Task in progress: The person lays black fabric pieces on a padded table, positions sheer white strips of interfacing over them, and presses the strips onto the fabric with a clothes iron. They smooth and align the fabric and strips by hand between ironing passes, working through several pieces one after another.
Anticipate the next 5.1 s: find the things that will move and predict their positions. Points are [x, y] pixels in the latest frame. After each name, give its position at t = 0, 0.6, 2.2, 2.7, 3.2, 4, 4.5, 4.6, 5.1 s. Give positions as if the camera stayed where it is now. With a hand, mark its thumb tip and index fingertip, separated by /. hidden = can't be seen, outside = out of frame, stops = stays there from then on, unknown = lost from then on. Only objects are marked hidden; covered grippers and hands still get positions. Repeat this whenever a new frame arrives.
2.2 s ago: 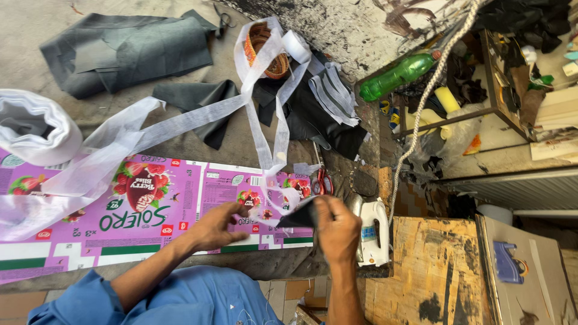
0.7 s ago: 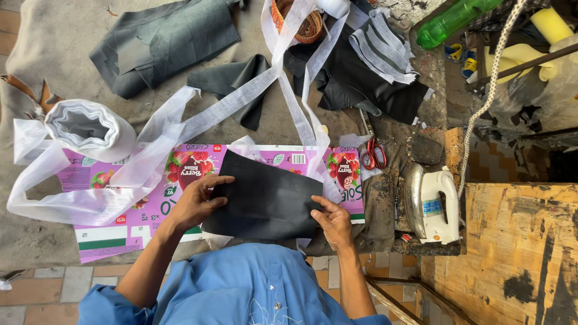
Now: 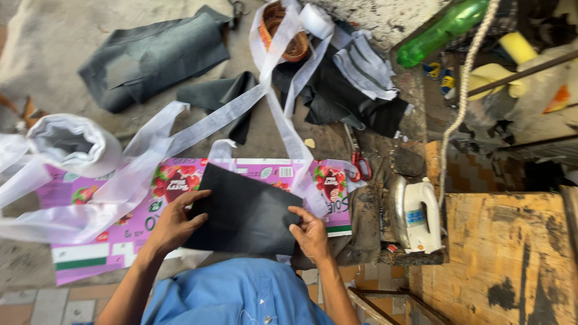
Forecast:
black fabric piece with interfacing backing: [244, 213] [264, 213] [351, 150] stops
dark tapered fabric piece: [222, 99] [222, 99] [221, 67] [294, 166] [237, 195] [252, 197] [253, 175] [250, 174] [253, 171]
wide sheer white interfacing strip: [77, 219] [77, 219] [77, 219] [77, 219] [77, 219] [77, 219] [77, 219] [77, 219] [84, 199]
left hand: [216, 213]/[220, 182] [219, 213]/[226, 175] [247, 58]/[217, 69] [238, 138]/[247, 131] [217, 202]/[215, 193] [251, 243]/[256, 229] [222, 197]/[221, 180] [194, 180]/[189, 161] [141, 141]/[133, 138]
right hand: [288, 224]/[287, 204] [311, 223]/[313, 203] [478, 318]/[421, 312] [398, 273]/[395, 276] [280, 222]/[287, 201] [295, 187]/[299, 176] [256, 198]/[256, 175] [257, 197]/[258, 175] [249, 210]/[249, 185]

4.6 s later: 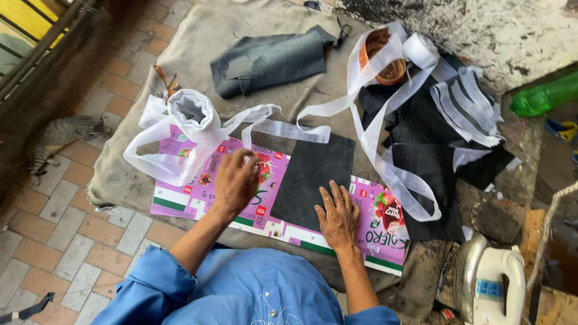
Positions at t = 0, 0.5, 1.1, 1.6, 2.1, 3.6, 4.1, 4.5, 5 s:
wide sheer white interfacing strip: [172, 168] [182, 150] [219, 201] [247, 230] [256, 202] [229, 192] [217, 190] stops
left hand: [265, 165]/[266, 148] [236, 122]/[231, 118] [286, 244]/[289, 237] [297, 244]/[309, 232] [273, 195]/[272, 186] [294, 211]/[305, 198] [299, 206]/[307, 186] [294, 209]/[302, 191] [286, 214]/[292, 195]
right hand: [313, 202]/[320, 181] [302, 210]/[309, 188] [302, 262]/[302, 236] [320, 258]/[317, 235] [355, 224]/[356, 221] [342, 244]/[343, 217] [319, 236]/[340, 207] [329, 243]/[349, 218] [481, 261]/[521, 279]

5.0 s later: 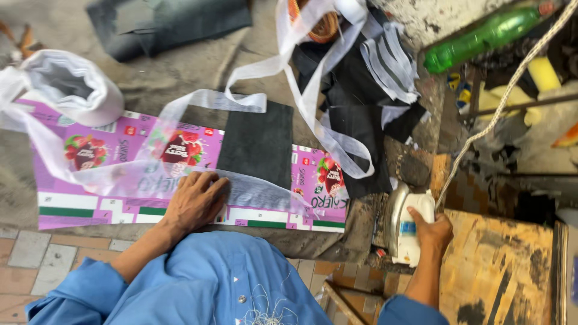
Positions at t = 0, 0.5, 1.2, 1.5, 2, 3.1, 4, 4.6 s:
white clothes iron: [411, 226] [296, 214] [316, 204] [259, 196] [237, 191] [256, 201] [279, 196] [292, 204]
wide sheer white interfacing strip: [149, 179] [149, 179] [149, 179] [149, 179] [104, 181] [113, 137] stops
left hand: [228, 197]/[232, 175] [229, 199]/[237, 171] [200, 181]/[196, 145] [188, 176]/[186, 141] [173, 167]/[169, 161] [232, 149]/[248, 135] [223, 146]/[227, 123] [217, 174]/[228, 164]
right hand: [404, 205]/[431, 214] [284, 222]/[306, 202] [300, 209]/[320, 196] [252, 208]/[271, 190] [226, 204]/[245, 186] [246, 218]/[264, 202] [273, 207]/[285, 193] [276, 217]/[290, 204]

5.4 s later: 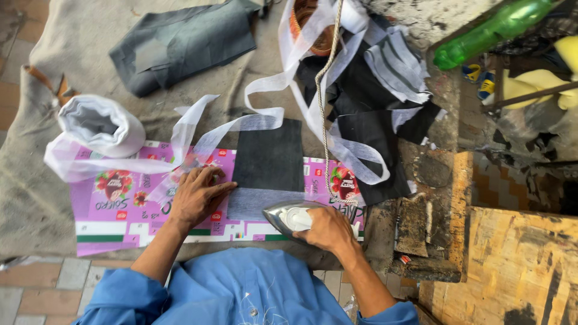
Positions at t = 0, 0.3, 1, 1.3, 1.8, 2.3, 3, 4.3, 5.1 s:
dark tapered fabric piece: [267, 167] [267, 167] [272, 163] [294, 176] [275, 205] [267, 181] [275, 199] [294, 186] [294, 186]
white clothes iron: [298, 219] [363, 227] [438, 230] stops
long narrow white interfacing strip: [289, 79] [289, 79] [289, 79] [289, 79] [289, 79] [289, 79] [289, 79] [254, 104] [261, 157]
left hand: [234, 189]/[247, 177] [240, 218]/[251, 195] [262, 199]/[265, 188] [287, 166]/[287, 159] [257, 153]/[261, 159] [230, 158]/[224, 154] [242, 209]/[223, 184] [183, 178]/[188, 166] [273, 180]/[274, 172]
right hand: [293, 234]/[304, 219] [355, 230]/[367, 221] [336, 213]/[361, 188] [305, 193]/[309, 177] [329, 175]/[300, 179] [317, 167]/[320, 158] [319, 186]/[317, 189] [333, 217]/[321, 209] [278, 217]/[272, 189]

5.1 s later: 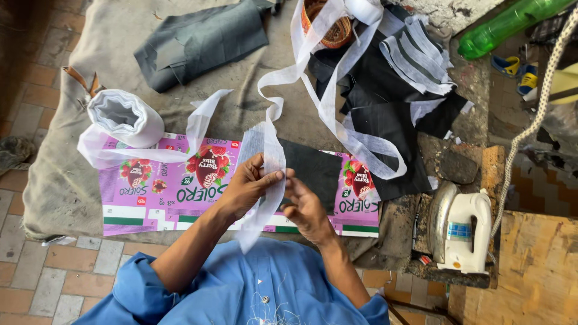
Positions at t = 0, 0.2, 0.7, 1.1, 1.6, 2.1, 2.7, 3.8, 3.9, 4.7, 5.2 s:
white clothes iron: [461, 228] [461, 228] [461, 228] [461, 228] [461, 228] [461, 228] [461, 228] [460, 226] [459, 226] [305, 213] [323, 214]
long narrow white interfacing strip: [273, 149] [275, 149] [200, 149] [179, 155] [211, 201] [214, 197] [218, 179] [233, 171] [236, 171] [238, 163] [238, 163]
left hand: [282, 169]/[283, 162] [289, 167]/[294, 156] [161, 120]/[165, 128] unknown
right hand: [287, 207]/[282, 180] [286, 198]/[284, 193] [337, 213]/[335, 210] [299, 238]/[298, 231] [327, 221]/[334, 221] [330, 220]/[335, 206] [328, 206]/[343, 208] [464, 217]/[496, 217] [462, 209]/[498, 213] [295, 225]/[320, 215] [314, 227]/[330, 213]

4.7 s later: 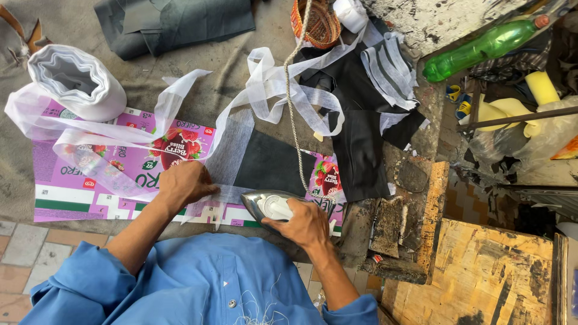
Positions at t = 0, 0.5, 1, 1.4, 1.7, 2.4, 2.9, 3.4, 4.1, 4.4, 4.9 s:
dark tapered fabric piece: [266, 166] [266, 166] [266, 166] [266, 166] [266, 166] [266, 166] [266, 166] [266, 166] [266, 166] [260, 170] [261, 200]
white clothes iron: [276, 209] [293, 211] [265, 209] [254, 204] [250, 203] [269, 209] [292, 206] [306, 208] [409, 231] [413, 229] [413, 229]
long narrow white interfacing strip: [210, 152] [210, 152] [210, 152] [215, 142] [201, 113] [201, 113] [201, 113] [201, 113] [199, 124] [210, 126] [210, 126]
left hand: [223, 190]/[214, 185] [224, 190]/[214, 185] [217, 188]/[200, 182] [225, 166]/[209, 179] [229, 164]/[236, 147] [230, 153]/[231, 143] [230, 156]/[231, 145] [228, 157]/[230, 148] [146, 146]/[141, 142] [165, 190]/[169, 167] [125, 193]/[129, 181]
right hand: [265, 221]/[289, 212] [283, 224]/[299, 211] [256, 225]/[279, 214] [239, 218]/[259, 205] [241, 218]/[261, 206] [261, 226]/[282, 215] [280, 226]/[293, 210] [292, 227]/[306, 212] [406, 221]/[434, 219] [288, 175]/[298, 156] [260, 192]/[251, 180]

